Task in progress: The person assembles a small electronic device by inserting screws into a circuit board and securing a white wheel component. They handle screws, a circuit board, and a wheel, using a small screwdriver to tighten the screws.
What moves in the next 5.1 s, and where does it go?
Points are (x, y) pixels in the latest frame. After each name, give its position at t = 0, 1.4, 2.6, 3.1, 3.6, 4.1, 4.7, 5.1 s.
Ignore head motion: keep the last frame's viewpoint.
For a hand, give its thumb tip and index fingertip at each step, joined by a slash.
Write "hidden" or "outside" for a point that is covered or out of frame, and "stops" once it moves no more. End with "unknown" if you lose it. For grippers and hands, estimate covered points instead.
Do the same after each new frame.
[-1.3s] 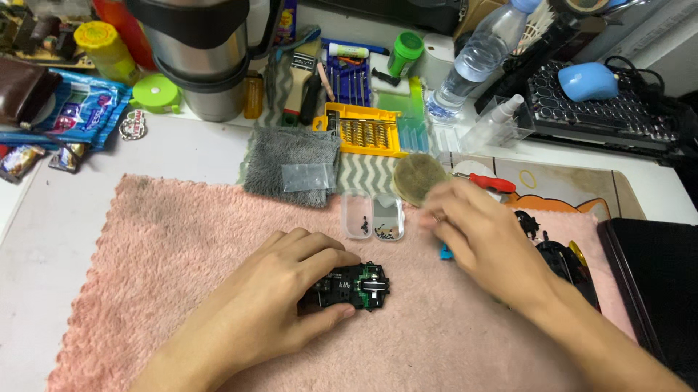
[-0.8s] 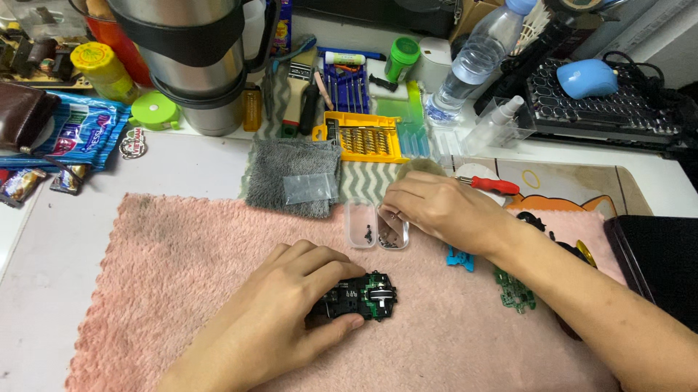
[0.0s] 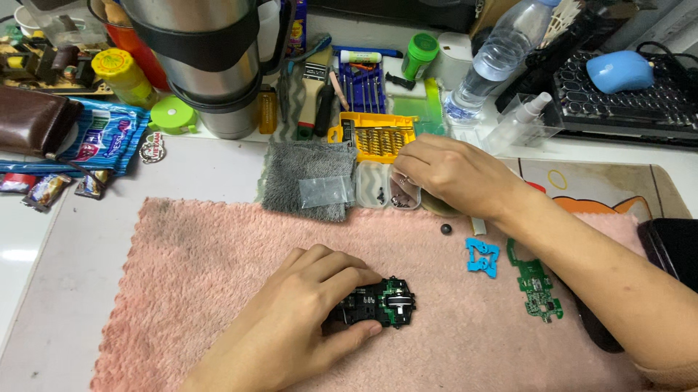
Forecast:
small silver precision screwdriver: hidden hidden hidden (413, 237) (430, 281) (414, 196) hidden hidden
clear hinged plastic screw case: (388, 186) (388, 187) (385, 185) (388, 195) (400, 232) (403, 235) (402, 236) (398, 246)
right hand: (406, 170)/(398, 168) (429, 203)/(423, 203) (399, 219)/(400, 211) (408, 224)/(403, 222) (423, 266)/(421, 266) (410, 196)/(404, 197) (417, 279)/(411, 209) (416, 277)/(410, 225)

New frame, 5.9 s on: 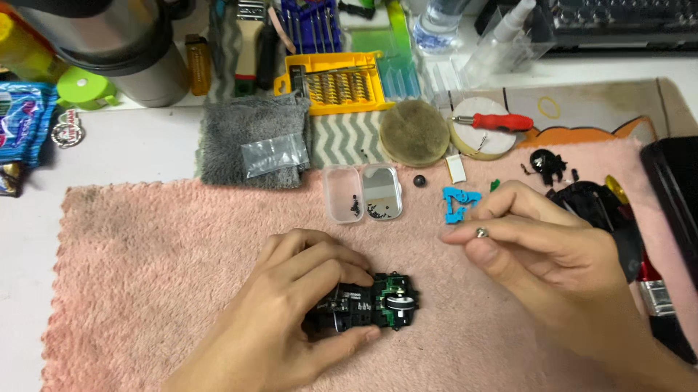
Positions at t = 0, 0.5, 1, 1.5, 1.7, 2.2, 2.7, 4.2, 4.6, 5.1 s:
black mouse chassis with circuit board and scroll wheel: (364, 303) (365, 295) (361, 295) (358, 301) (358, 301) (358, 301) (363, 298) (381, 302) (397, 296) (399, 294)
small silver precision screwdriver: (480, 233) (456, 267) (448, 285) (444, 284) (444, 284) hidden hidden (473, 293) (497, 278) (503, 286)
left hand: (381, 334)/(369, 291) (373, 326)/(362, 279) (354, 316)/(347, 293) (361, 335)/(347, 291) (362, 335)/(348, 290) (365, 336)/(346, 294) (373, 331)/(348, 299) (394, 340)/(373, 292) (398, 335)/(382, 280) (393, 331)/(384, 280)
right hand: (471, 250)/(448, 228) (452, 276)/(459, 260) (434, 276)/(436, 281) (429, 277)/(427, 278) (434, 280)/(426, 281) (419, 297)/(420, 270) (421, 301)/(416, 274) (446, 301)/(450, 291) (495, 282)/(489, 243) (501, 284)/(470, 272)

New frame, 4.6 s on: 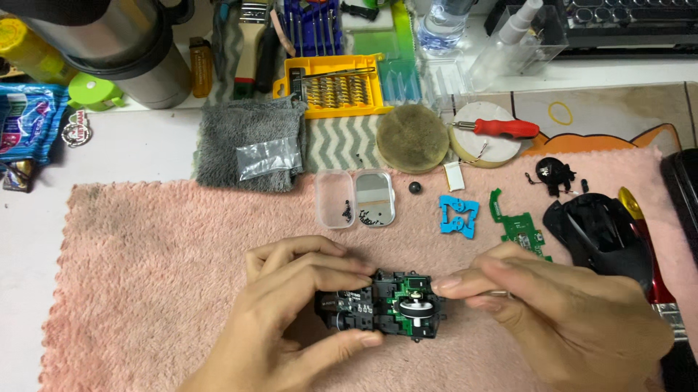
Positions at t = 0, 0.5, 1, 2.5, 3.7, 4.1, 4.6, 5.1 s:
black mouse chassis with circuit board and scroll wheel: (378, 305) (381, 303) (380, 305) (354, 275) (282, 338) (337, 382) (332, 371) outside
small silver precision screwdriver: (480, 293) (487, 301) (478, 299) (498, 266) hidden hidden (386, 148) (395, 271)
left hand: (376, 345)/(364, 288) (371, 341)/(366, 288) (371, 342)/(367, 289) (344, 345)/(352, 324) (320, 360)/(268, 277) outside/(317, 310) outside/(323, 292) outside/(346, 319)
right hand: (480, 296)/(472, 257) (485, 300)/(455, 285) (491, 305)/(475, 279) (516, 269)/(514, 228) (446, 275)/(432, 241) (366, 334)/(360, 326) (372, 153)/(376, 151) (380, 278)/(354, 270)

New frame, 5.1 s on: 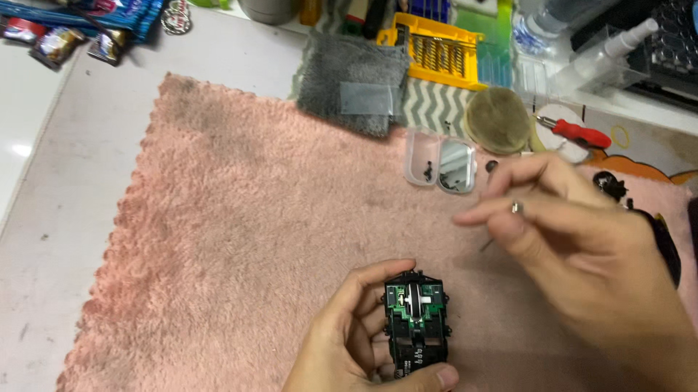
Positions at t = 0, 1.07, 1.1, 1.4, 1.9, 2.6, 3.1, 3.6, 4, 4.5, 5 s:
black mouse chassis with circuit board and scroll wheel: (417, 330) (426, 345) (427, 345) (425, 345) (422, 343) (423, 340) (423, 341) (424, 343) (429, 353) stops
small silver precision screwdriver: (505, 220) (476, 285) (476, 285) (475, 289) (464, 293) (456, 280) (466, 265) (457, 271) (465, 284) (463, 293) (467, 283)
left hand: (454, 377)/(416, 265) outside/(425, 281) outside/(425, 282) outside/(422, 279) outside/(417, 281) (458, 391)/(420, 278) outside/(417, 280) outside/(419, 284) (423, 333)/(427, 292) (421, 338)/(424, 296) (420, 332)/(425, 290)
right hand: (490, 223)/(454, 215) (459, 289)/(473, 281) (459, 289)/(473, 280) (456, 293)/(469, 281) (446, 300)/(452, 288) (455, 287)/(455, 256) (452, 288)/(473, 243) (454, 280)/(453, 251) (459, 290)/(457, 264) (454, 313)/(462, 278) (467, 288)/(455, 256)

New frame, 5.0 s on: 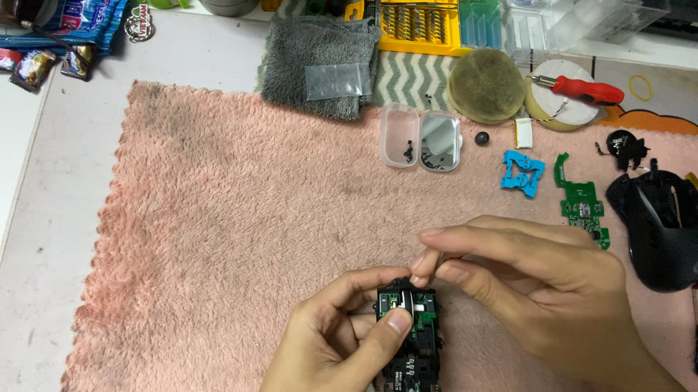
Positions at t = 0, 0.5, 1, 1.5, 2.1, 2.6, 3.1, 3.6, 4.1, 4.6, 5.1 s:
black mouse chassis with circuit board and scroll wheel: (411, 340) (410, 339) (407, 330) (408, 323) (408, 326) stops
left hand: (402, 319)/(410, 275) (401, 319)/(407, 272) (397, 310)/(401, 268) (398, 306)/(399, 265) (397, 310)/(397, 263) (399, 311)/(399, 266) stops
right hand: (438, 272)/(421, 238) (442, 266)/(431, 225) (441, 265)/(440, 238) (436, 270)/(434, 257) (442, 275)/(427, 262) (427, 277)/(431, 241) (439, 271)/(422, 248) (433, 271)/(421, 242) (435, 275)/(422, 244) (441, 265)/(427, 234) (440, 256)/(430, 226)

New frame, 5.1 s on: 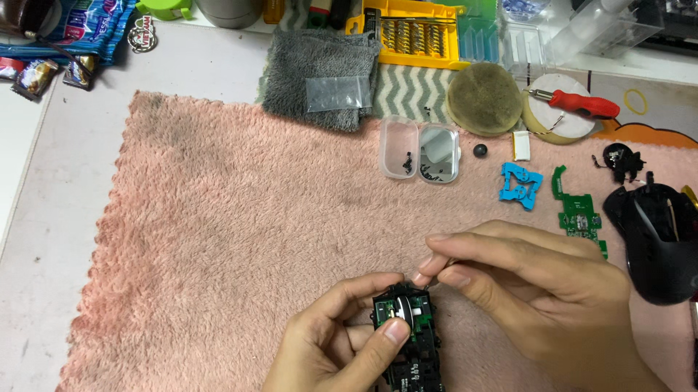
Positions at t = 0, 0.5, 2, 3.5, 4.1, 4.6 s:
black mouse chassis with circuit board and scroll wheel: (409, 344) (407, 341) (405, 320) (401, 296) (402, 304) (406, 305)
small silver precision screwdriver: (442, 271) (445, 264) (446, 251) (431, 256) (433, 253) (437, 251)
left hand: (400, 329)/(399, 280) (398, 327)/(399, 277) (395, 320)/(388, 267) (406, 288)/(393, 267) (407, 294)/(393, 265) (411, 301)/(399, 266)
right hand: (438, 270)/(429, 241) (455, 264)/(447, 242) (469, 249)/(471, 222) (430, 256)/(420, 242) (428, 253)/(419, 234) (429, 249)/(419, 230)

